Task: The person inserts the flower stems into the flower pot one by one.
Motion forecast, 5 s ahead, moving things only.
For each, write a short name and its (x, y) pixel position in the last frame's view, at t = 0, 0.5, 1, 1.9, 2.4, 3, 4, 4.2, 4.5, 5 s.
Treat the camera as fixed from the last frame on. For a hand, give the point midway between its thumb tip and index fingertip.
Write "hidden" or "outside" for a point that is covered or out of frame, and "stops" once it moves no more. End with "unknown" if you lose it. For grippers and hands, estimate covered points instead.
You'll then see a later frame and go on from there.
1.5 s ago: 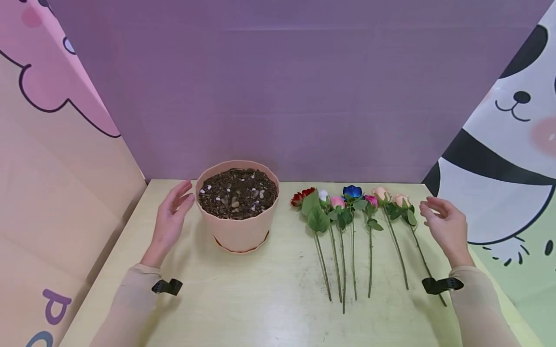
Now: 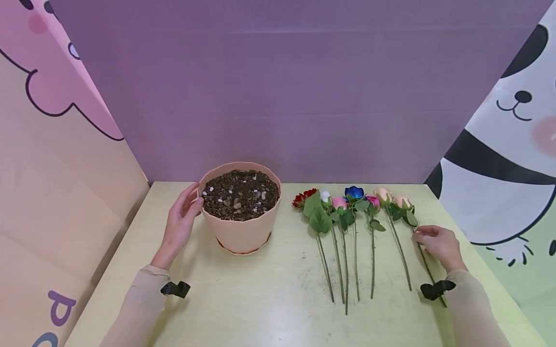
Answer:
peach rose with a narrow bloom: (417, 239) (417, 239) (419, 231) (414, 193) (406, 176) (387, 156) (358, 136) (348, 134) (335, 128) (300, 129)
right hand: (420, 230) (420, 232) (421, 220) (419, 192) (412, 177) (389, 162) (360, 140) (351, 137) (338, 133) (305, 137)

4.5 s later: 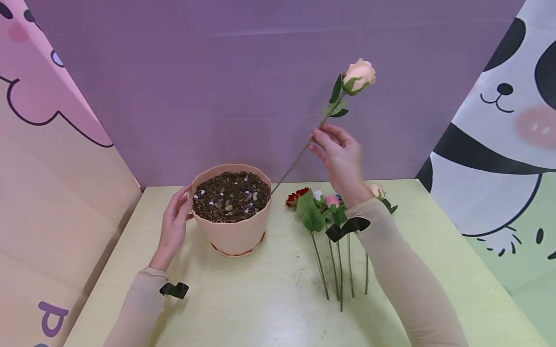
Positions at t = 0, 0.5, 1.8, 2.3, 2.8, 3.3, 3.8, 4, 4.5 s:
peach rose with a narrow bloom: (320, 126) (286, 129) (253, 142) (232, 150) (237, 148) (240, 145) (237, 141) stops
right hand: (325, 131) (293, 137) (260, 158) (245, 165) (247, 165) (251, 164) (254, 164) (255, 164) (263, 164)

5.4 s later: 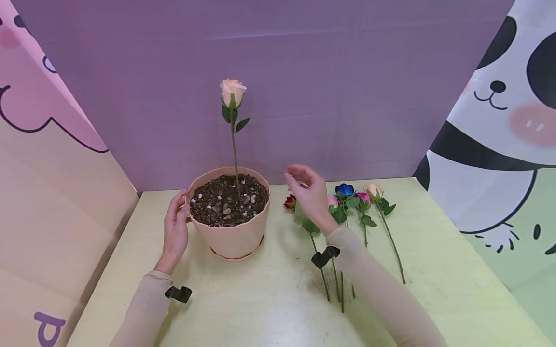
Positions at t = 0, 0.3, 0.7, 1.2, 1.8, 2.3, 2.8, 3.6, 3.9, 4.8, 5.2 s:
peach rose with a wide bloom: (389, 229) (389, 229) (389, 229) (389, 229) (389, 229) (388, 230) (387, 230) (383, 198) (379, 184) (362, 162) (351, 156)
right hand: (296, 173) (310, 178) (336, 183) (372, 196) (395, 215) (391, 222) (391, 220) (390, 196) (386, 185) (370, 168) (358, 162)

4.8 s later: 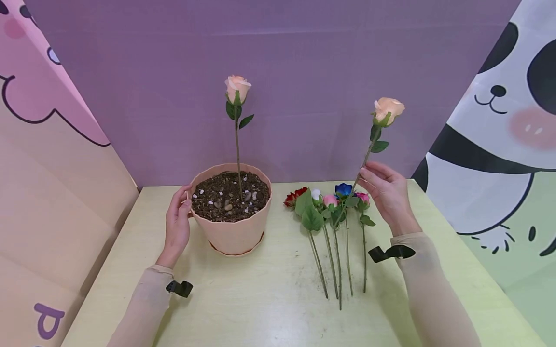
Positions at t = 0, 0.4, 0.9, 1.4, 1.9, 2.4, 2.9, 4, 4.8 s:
peach rose with a wide bloom: (366, 160) (355, 154) (336, 141) (316, 130) (287, 129) (257, 132) (236, 136) (226, 140) (233, 140)
right hand: (371, 168) (359, 161) (342, 152) (317, 143) (291, 142) (265, 145) (247, 151) (243, 164) (245, 159)

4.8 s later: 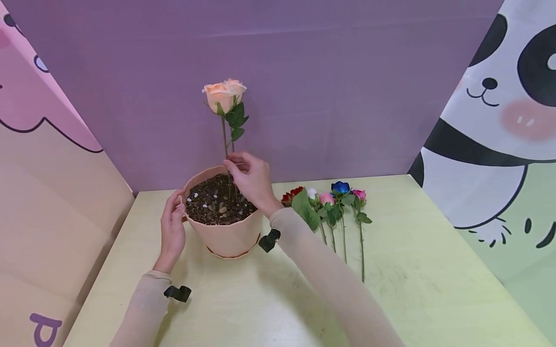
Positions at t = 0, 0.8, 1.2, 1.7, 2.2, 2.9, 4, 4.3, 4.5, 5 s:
right hand: (238, 161) (243, 157) (246, 157) (255, 160) (270, 166) (302, 176) (359, 227) (365, 231) stops

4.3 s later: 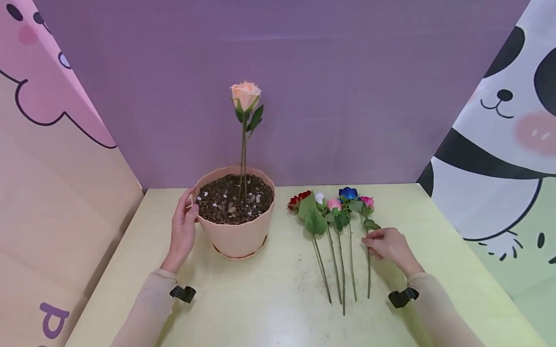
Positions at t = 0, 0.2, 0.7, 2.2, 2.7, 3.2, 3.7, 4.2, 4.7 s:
magenta rose: (368, 242) (368, 244) (370, 243) (366, 195) (354, 179) (340, 164) (337, 154) (327, 146) (293, 141)
right hand: (372, 238) (372, 239) (373, 239) (368, 193) (355, 177) (342, 166) (336, 161) (325, 152) (293, 152)

